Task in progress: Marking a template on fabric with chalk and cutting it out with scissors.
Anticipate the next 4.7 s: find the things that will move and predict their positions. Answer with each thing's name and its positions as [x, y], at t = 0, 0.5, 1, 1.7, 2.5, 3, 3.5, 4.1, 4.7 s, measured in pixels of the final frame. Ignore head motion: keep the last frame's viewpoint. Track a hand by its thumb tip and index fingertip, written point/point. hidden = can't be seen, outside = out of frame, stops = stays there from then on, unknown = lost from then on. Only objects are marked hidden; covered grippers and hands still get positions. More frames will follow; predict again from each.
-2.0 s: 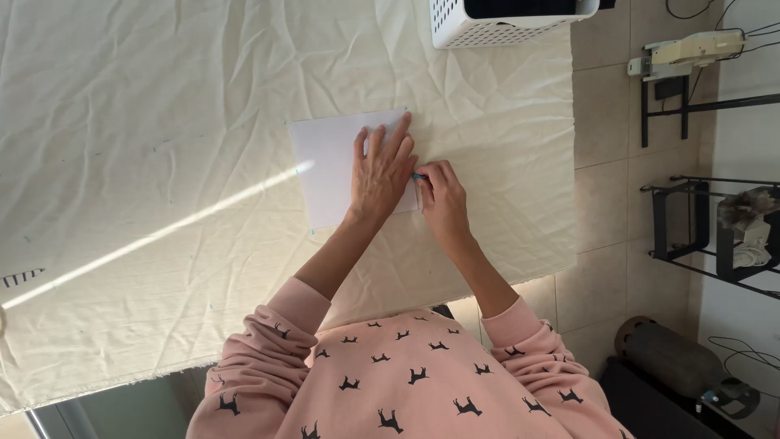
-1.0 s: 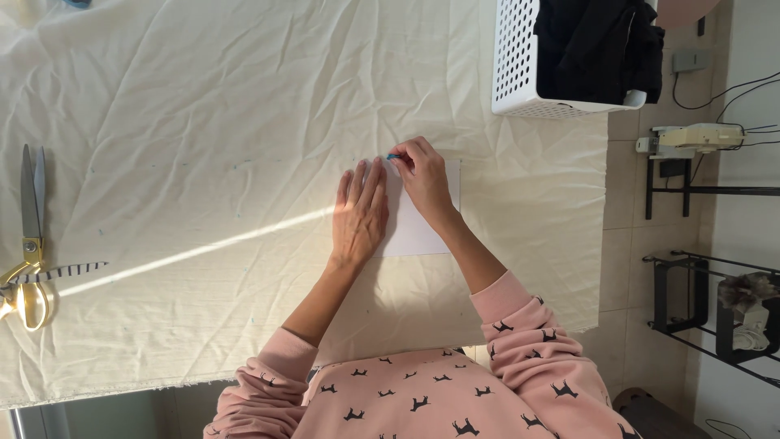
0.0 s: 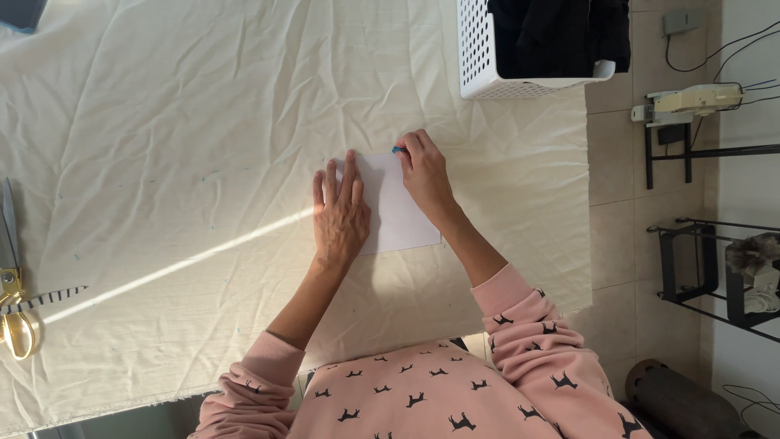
blue tailor's chalk: [397, 149] [456, 162] hidden hidden hidden [558, 196] [536, 202] stops
white square paper template: [385, 202] [385, 202] [385, 202] [385, 202] [512, 211] [517, 220] [500, 226] [513, 224] [513, 224]
gold-handled scissors: [11, 280] [11, 280] [11, 280] [11, 280] [9, 285] [17, 265] [72, 372] [476, 376] [501, 429]
cream fabric sheet: [280, 189] [280, 189] [280, 189] [280, 189] [280, 189] [280, 189] [280, 189] [280, 189] [313, 204]
left hand: [357, 197]/[354, 171] [357, 199]/[354, 172] [356, 198]/[356, 171] [351, 219]/[341, 188] [32, 288]/outside [25, 268]/outside outside/[4, 297] [460, 339]/[484, 336] [449, 341]/[452, 339]
right hand: [400, 151]/[397, 150] [454, 167]/[454, 163] [564, 344]/[579, 322] [435, 199]/[450, 199] [545, 204]/[547, 209] [547, 202]/[554, 196] [497, 231]/[500, 205] [501, 403]/[464, 365] outside/[491, 436]

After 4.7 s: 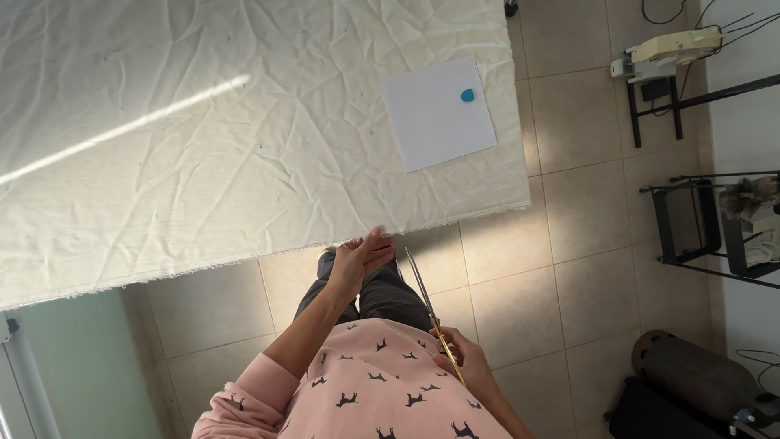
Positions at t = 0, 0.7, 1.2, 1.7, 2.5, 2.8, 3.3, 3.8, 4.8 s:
gold-handled scissors: [434, 321] [400, 274] [396, 267] [392, 255] [390, 245] [387, 231] [387, 217] [387, 203] [389, 184]
cream fabric sheet: [250, 128] [249, 133] [259, 148] [256, 148] [258, 151] [255, 151] [255, 146] [250, 145] [238, 137]
left hand: [375, 233]/[384, 239] [380, 239]/[383, 241] [379, 238]/[382, 241] [379, 239]/[382, 242] [379, 240]/[377, 249] [377, 244]/[374, 252] stops
right hand: [429, 356]/[430, 336] [393, 297]/[391, 301] [390, 294]/[392, 309] [388, 279]/[388, 302] [389, 272]/[394, 298] [388, 260]/[388, 281] [386, 247]/[388, 273] [383, 233]/[385, 262] [377, 212]/[385, 246]

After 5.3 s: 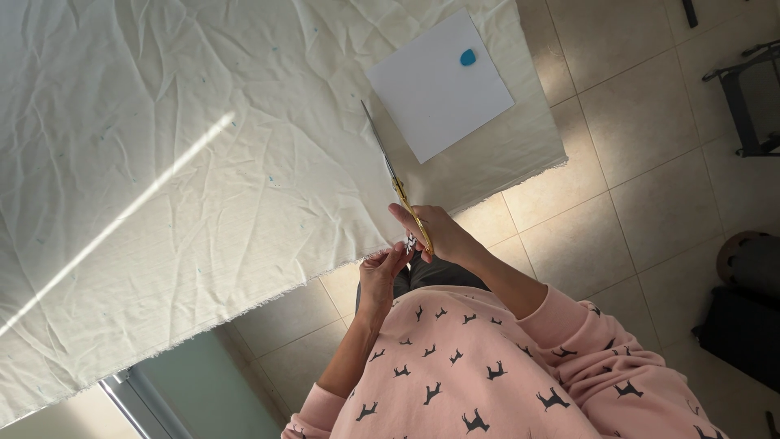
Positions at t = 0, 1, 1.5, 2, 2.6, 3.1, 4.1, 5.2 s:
gold-handled scissors: [399, 187] [392, 173] [388, 161] [383, 148] [374, 139] [368, 128] [360, 116] [360, 107]
cream fabric sheet: [250, 152] [241, 150] [236, 142] [231, 138] [230, 147] [226, 147] [223, 143] [204, 96]
left hand: [399, 247]/[399, 254] [397, 248]/[397, 255] [395, 249]/[397, 256] [395, 249]/[398, 257] [396, 248]/[399, 254] [396, 248]/[401, 252] [393, 245]/[401, 249] [209, 193]/[169, 180]
right hand: [393, 210]/[411, 237] [390, 194]/[408, 222] [382, 177]/[401, 207] [375, 169]/[397, 199] [365, 159]/[388, 189] [360, 148]/[382, 179] [354, 132]/[377, 166] [356, 127]/[379, 165]

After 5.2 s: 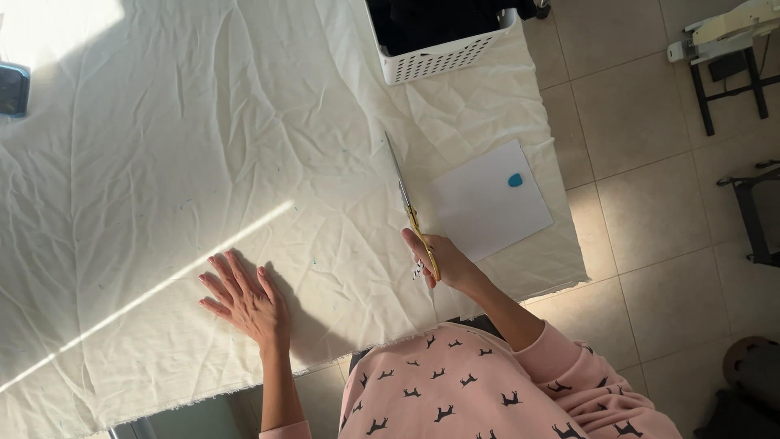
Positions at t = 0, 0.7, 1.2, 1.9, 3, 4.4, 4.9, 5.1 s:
gold-handled scissors: [409, 212] [409, 202] [404, 187] [399, 175] [625, 197] outside outside outside
white basket of black clothes: [444, 34] [444, 34] [444, 34] [444, 34] [444, 34] outside outside outside
left hand: [261, 268]/[229, 251] [262, 267]/[227, 252] [262, 267]/[227, 252] [262, 268]/[227, 252] [465, 267]/[435, 251] [533, 189]/[501, 182] [528, 191]/[499, 187] [506, 204]/[481, 198]
right hand: [405, 232]/[418, 263] [403, 220]/[420, 254] [396, 203]/[411, 238] [389, 189]/[403, 225] [627, 240]/[638, 235] outside outside outside

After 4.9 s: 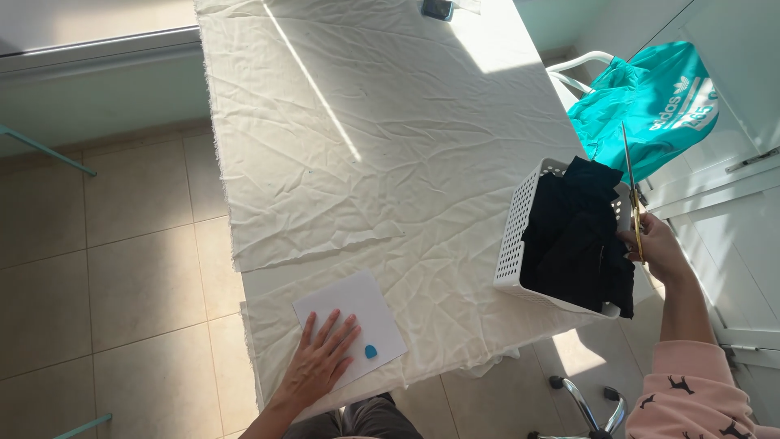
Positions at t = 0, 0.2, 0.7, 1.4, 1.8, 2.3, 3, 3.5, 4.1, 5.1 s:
gold-handled scissors: [634, 198] [661, 205] [461, 305] [429, 303] [417, 278] [415, 271] [410, 250] [408, 235] [406, 224] [403, 205]
left hand: [353, 358]/[358, 326] [342, 335]/[349, 307] [312, 249]/[302, 217] [392, 230]/[395, 224] stops
right hand: [620, 232]/[623, 224] [636, 226]/[652, 233] [464, 332]/[454, 346] [436, 318]/[428, 342] [421, 291]/[414, 310] [413, 286]/[414, 309] [408, 262]/[410, 290] [405, 248]/[407, 277] [404, 233]/[404, 263] [397, 212]/[403, 245]

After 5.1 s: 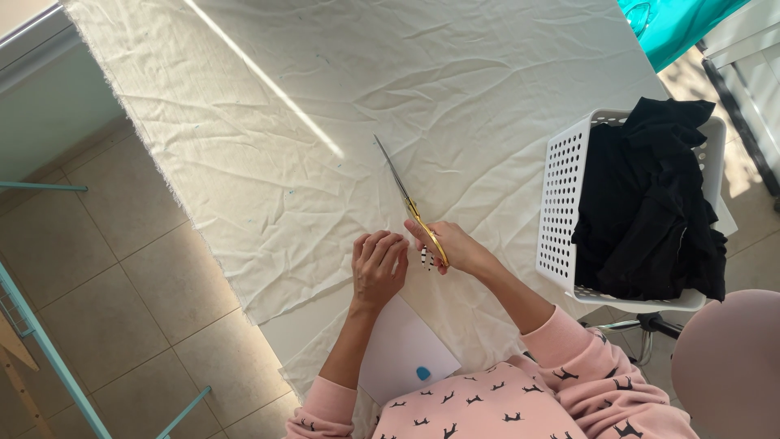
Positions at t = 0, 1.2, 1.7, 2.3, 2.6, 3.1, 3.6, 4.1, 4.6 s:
gold-handled scissors: [411, 207] [394, 180] [386, 165] [378, 149] [372, 139] [366, 134] [353, 119] [348, 114] [344, 105]
cream fabric sheet: [353, 152] [358, 142] [352, 138] [349, 137] stops
left hand: [405, 244]/[408, 240] [404, 250]/[408, 245] [402, 250]/[406, 247] [402, 249]/[404, 247] [401, 251]/[404, 249] [385, 255]/[392, 232] [323, 209]/[290, 185] [322, 214]/[291, 189] [324, 216]/[292, 192]
right hand: [406, 224]/[422, 252] [386, 192]/[403, 221] [379, 177]/[397, 207] [368, 160]/[391, 190] [363, 144]/[384, 180] [360, 145]/[382, 175] [343, 125]/[367, 161] [337, 122]/[360, 158] [332, 116]/[357, 152]

